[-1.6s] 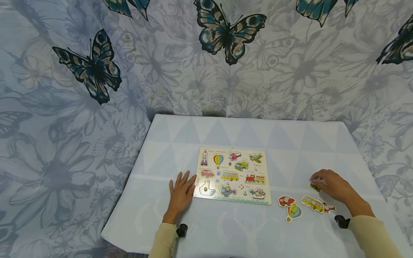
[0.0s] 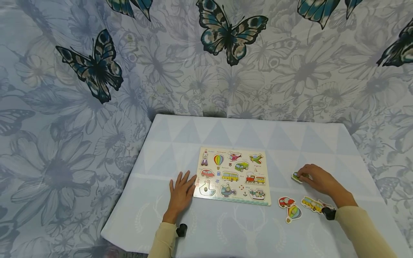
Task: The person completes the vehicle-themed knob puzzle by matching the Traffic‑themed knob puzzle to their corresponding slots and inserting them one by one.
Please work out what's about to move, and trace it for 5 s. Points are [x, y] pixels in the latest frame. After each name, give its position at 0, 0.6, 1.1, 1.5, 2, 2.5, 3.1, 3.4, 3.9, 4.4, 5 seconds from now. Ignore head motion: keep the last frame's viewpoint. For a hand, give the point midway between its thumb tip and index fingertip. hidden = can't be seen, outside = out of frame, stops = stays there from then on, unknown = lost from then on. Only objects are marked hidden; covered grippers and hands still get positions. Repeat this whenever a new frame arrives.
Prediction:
green truck puzzle piece: [297, 177] [283, 168] [266, 166] [254, 167] [244, 166] stops
right hand: [300, 180] [285, 171] [268, 168] [255, 168] [245, 168] [240, 170] [239, 169] [239, 169] [260, 163] [294, 166] [326, 175]

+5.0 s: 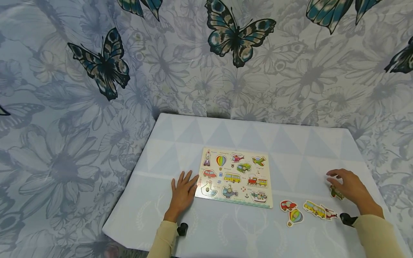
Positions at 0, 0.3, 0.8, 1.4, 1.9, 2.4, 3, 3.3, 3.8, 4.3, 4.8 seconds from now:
green airplane puzzle piece: [336, 192] [336, 192] [337, 193] [336, 193] [325, 184] [313, 174] [297, 168] [286, 164] [270, 159] [259, 161] [258, 160]
right hand: [329, 179] [334, 186] [335, 190] [335, 193] [326, 185] [314, 175] [297, 169] [286, 164] [271, 160] [259, 161] [257, 162]

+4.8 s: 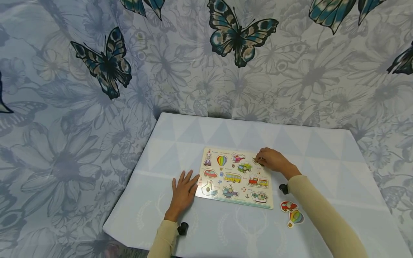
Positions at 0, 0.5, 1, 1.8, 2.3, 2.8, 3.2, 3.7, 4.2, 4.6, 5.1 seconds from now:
red car puzzle piece: [289, 206] [289, 206] [289, 206] [289, 206] [289, 206] [287, 207] [286, 204] [281, 190] [271, 179] [256, 175] [239, 170]
right hand: [258, 163] [258, 162] [269, 168] [283, 196] [284, 203] [287, 210] [287, 207] [282, 193] [272, 182] [258, 178] [239, 173]

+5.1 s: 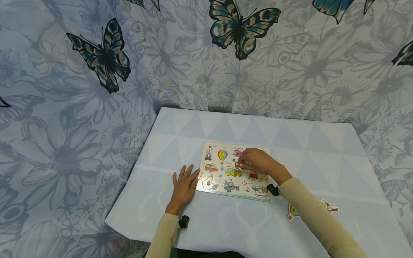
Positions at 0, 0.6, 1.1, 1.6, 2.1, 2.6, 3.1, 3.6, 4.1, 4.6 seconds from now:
red car puzzle piece: [240, 165] [221, 164] [212, 167] stops
right hand: [240, 168] [221, 166] [212, 167] [209, 169] [209, 168] [226, 167] [247, 171] [269, 181] [285, 194] [287, 205]

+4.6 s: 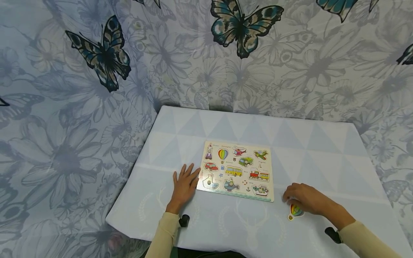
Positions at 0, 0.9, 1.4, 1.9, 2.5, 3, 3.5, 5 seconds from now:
hot-air balloon puzzle piece: [296, 210] [296, 210] [291, 202] [283, 185] [266, 169] [250, 160] [236, 154] [222, 155]
right hand: [288, 205] [293, 215] [292, 205] [284, 189] [266, 173] [250, 163] [236, 157] [221, 157]

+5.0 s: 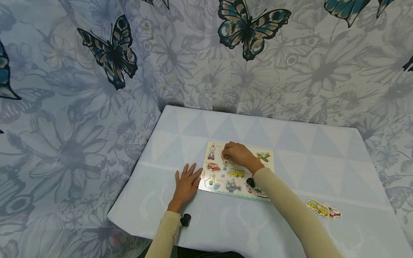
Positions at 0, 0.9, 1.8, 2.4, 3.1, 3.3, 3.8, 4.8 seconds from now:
yellow bus puzzle piece: [318, 208] [318, 208] [318, 208] [318, 208] [318, 208] [318, 208] [316, 207] [312, 201]
right hand: [224, 157] [223, 158] [257, 162] [290, 178] [307, 197] [311, 202] [315, 207] [314, 204]

